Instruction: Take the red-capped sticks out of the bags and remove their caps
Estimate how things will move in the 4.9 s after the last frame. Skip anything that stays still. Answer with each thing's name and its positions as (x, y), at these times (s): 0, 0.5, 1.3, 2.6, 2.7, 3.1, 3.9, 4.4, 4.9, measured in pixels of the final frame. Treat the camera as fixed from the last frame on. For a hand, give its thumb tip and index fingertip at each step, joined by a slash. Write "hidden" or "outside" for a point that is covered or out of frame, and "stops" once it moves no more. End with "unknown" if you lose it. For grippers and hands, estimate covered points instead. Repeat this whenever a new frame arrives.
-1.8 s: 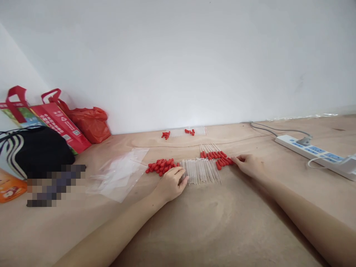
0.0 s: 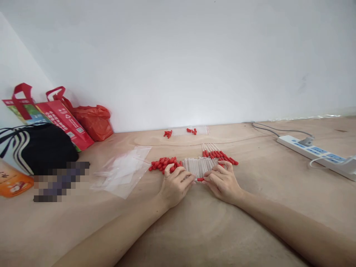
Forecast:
red cap: (201, 179) (200, 183) (236, 150) hidden hidden hidden hidden hidden hidden
clear stick: (195, 180) (194, 183) (183, 158) hidden hidden hidden hidden hidden hidden
red cap: hidden hidden hidden hidden hidden (224, 148) (204, 178) (201, 182) (222, 162)
clear stick: hidden hidden hidden hidden hidden (216, 141) (196, 178) (195, 182) (181, 168)
left hand: (194, 180)/(196, 179) (193, 182)/(193, 184) (180, 163)/(186, 160) (186, 181)/(188, 175) (186, 181)/(188, 176) (186, 180)/(188, 174) (192, 178)/(193, 179) (192, 181)/(192, 183) (176, 174)/(182, 167)
right hand: (206, 179)/(206, 181) (203, 184)/(203, 184) (238, 151)/(238, 150) (229, 152)/(231, 155) (225, 153)/(228, 155) (225, 149)/(228, 153) (203, 180)/(201, 177) (204, 184)/(203, 184) (224, 162)/(222, 161)

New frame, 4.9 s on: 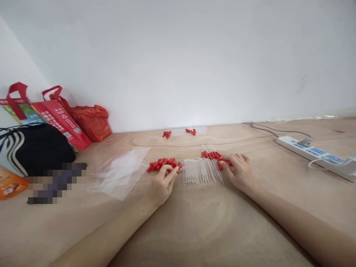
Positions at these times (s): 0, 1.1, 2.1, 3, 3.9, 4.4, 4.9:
red cap: (221, 163) (231, 156) hidden (238, 158) (238, 158) (238, 158) hidden
red cap: hidden hidden (220, 152) (204, 181) (207, 185) (237, 149) (238, 156)
clear stick: hidden hidden (213, 147) (196, 181) (194, 186) (191, 162) (200, 160)
left hand: (174, 176)/(180, 168) (187, 180)/(188, 174) (184, 184)/(182, 170) (193, 182)/(194, 182) (187, 184)/(187, 186) (185, 170)/(191, 162) (196, 168)/(199, 171)
right hand: (223, 163)/(221, 163) (233, 158)/(233, 158) (218, 151)/(222, 156) (206, 182)/(204, 180) (214, 187)/(211, 187) (238, 152)/(238, 151) (235, 156)/(236, 158)

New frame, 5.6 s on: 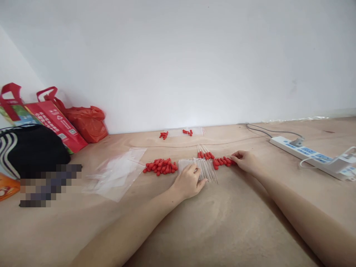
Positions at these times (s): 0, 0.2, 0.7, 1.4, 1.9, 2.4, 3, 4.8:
red cap: hidden (200, 155) (200, 155) (185, 159) (186, 181) (186, 191) (145, 156) hidden
clear stick: hidden hidden hidden (197, 155) (194, 181) (194, 190) (215, 165) hidden
left hand: (205, 180)/(201, 177) (201, 170)/(198, 169) (201, 155)/(196, 156) (184, 161)/(184, 159) (187, 183)/(187, 180) (180, 188)/(181, 193) (148, 155)/(148, 147) unknown
right hand: (232, 157)/(231, 159) (233, 156)/(233, 159) (235, 154)/(234, 158) (224, 159)/(224, 152) (199, 182)/(197, 181) (203, 189)/(202, 190) (218, 164)/(214, 163) (226, 157)/(225, 162)

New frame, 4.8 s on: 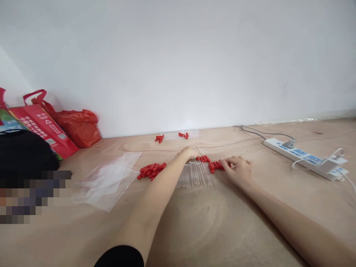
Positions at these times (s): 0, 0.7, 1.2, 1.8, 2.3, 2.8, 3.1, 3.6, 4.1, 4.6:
red cap: hidden (179, 183) (181, 191) (167, 185) (146, 160) (136, 159) hidden hidden hidden hidden
clear stick: hidden (193, 183) (188, 191) (201, 174) (208, 166) (206, 171) hidden hidden hidden hidden
red-capped stick: hidden (200, 157) (200, 157) (200, 157) (200, 157) (200, 157) (200, 157) (202, 158) (190, 154) (179, 181)
right hand: (222, 160)/(221, 166) (198, 186)/(195, 174) (197, 192)/(190, 189) (212, 178)/(204, 175) (214, 167)/(210, 167) (207, 173)/(206, 172) (212, 167)/(210, 169) (222, 161)/(221, 168) (220, 163)/(220, 169) (187, 174)/(183, 170)

